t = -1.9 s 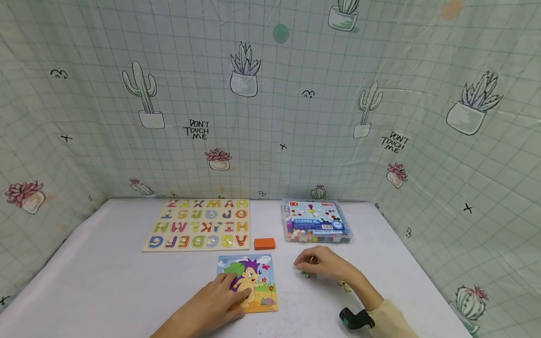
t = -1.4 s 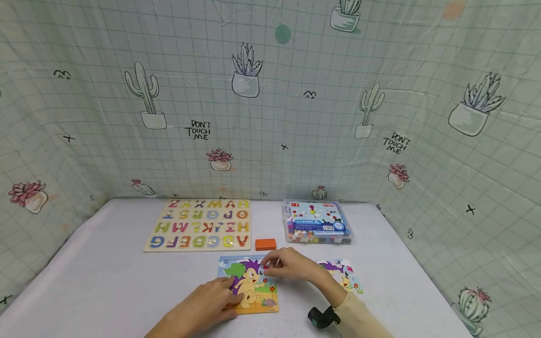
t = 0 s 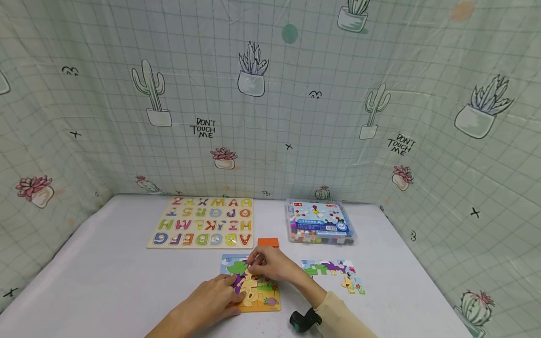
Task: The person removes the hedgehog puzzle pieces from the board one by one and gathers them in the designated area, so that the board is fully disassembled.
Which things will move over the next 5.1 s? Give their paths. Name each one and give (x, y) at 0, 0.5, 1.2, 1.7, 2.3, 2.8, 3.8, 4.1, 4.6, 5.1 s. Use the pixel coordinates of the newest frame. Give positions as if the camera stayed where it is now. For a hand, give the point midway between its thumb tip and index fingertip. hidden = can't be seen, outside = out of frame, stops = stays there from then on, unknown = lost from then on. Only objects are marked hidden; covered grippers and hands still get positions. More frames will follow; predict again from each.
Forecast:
cream hedgehog torso puzzle piece: (250, 281) (250, 280) (265, 279) (292, 281) (323, 289) (336, 288) stops
right hand: (251, 266) (251, 265) (266, 260) (293, 262) (322, 270) (334, 271) (317, 268) (296, 268) (266, 271) (249, 272)

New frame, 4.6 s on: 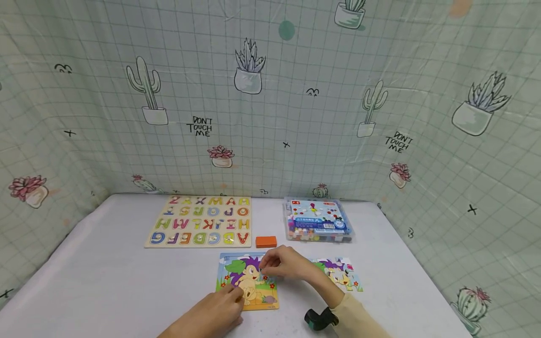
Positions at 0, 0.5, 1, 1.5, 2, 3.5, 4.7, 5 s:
puzzle edge piece with purple spines and red flower: (228, 280) (228, 280) (228, 280) (230, 279) (231, 279) (289, 285) (315, 288) (315, 288)
right hand: (264, 270) (247, 271) (236, 273) (235, 273) (236, 271) (290, 272) (315, 276) (316, 276)

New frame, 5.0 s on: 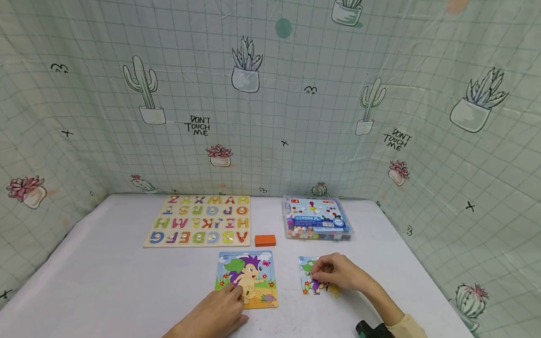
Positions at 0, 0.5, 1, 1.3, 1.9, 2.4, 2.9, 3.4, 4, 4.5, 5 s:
puzzle corner piece with gray rock: (265, 297) (265, 297) (265, 297) (265, 297) (265, 297) (265, 296) (264, 294) (264, 295) (264, 293) (264, 293) (280, 275)
left hand: (248, 310) (248, 310) (247, 308) (250, 304) (250, 302) stops
right hand: (315, 274) (309, 273) (287, 277) (272, 281) (263, 281) (263, 279) (263, 278) (264, 278) (264, 277) (264, 276) (281, 260)

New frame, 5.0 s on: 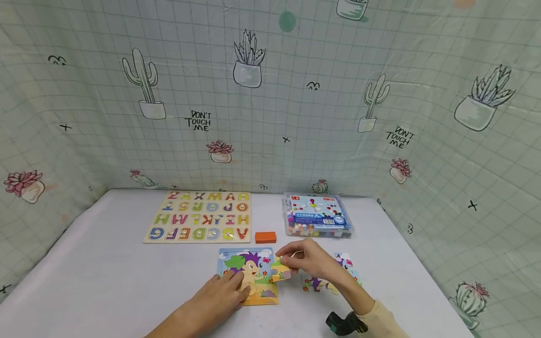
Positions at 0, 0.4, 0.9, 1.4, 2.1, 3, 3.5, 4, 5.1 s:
puzzle corner piece with gray rock: (281, 272) (324, 294) (363, 300) (363, 300) (363, 307) stops
left hand: (252, 296) (252, 296) (252, 295) (252, 296) (251, 296) (238, 311) (238, 310) (235, 308) (232, 310)
right hand: (281, 258) (321, 275) (358, 284) (358, 286) (339, 281) (264, 281) (249, 283) (247, 285) (249, 279)

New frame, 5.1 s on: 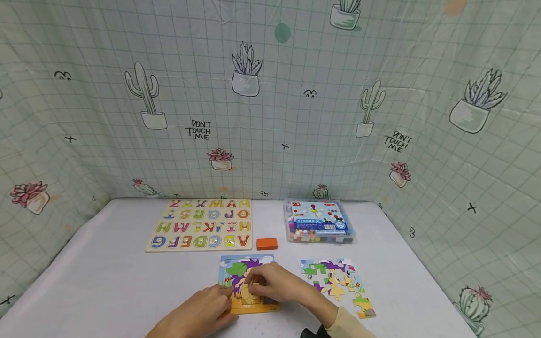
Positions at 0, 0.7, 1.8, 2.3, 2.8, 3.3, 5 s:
puzzle edge piece with hedgehog belly and feet: (249, 297) (269, 291) (336, 310) (341, 311) stops
left hand: (234, 316) (235, 315) (235, 315) (236, 315) (236, 315) (236, 315) (224, 323)
right hand: (250, 285) (270, 280) (334, 297) (340, 299) (338, 300) (332, 296) (236, 292)

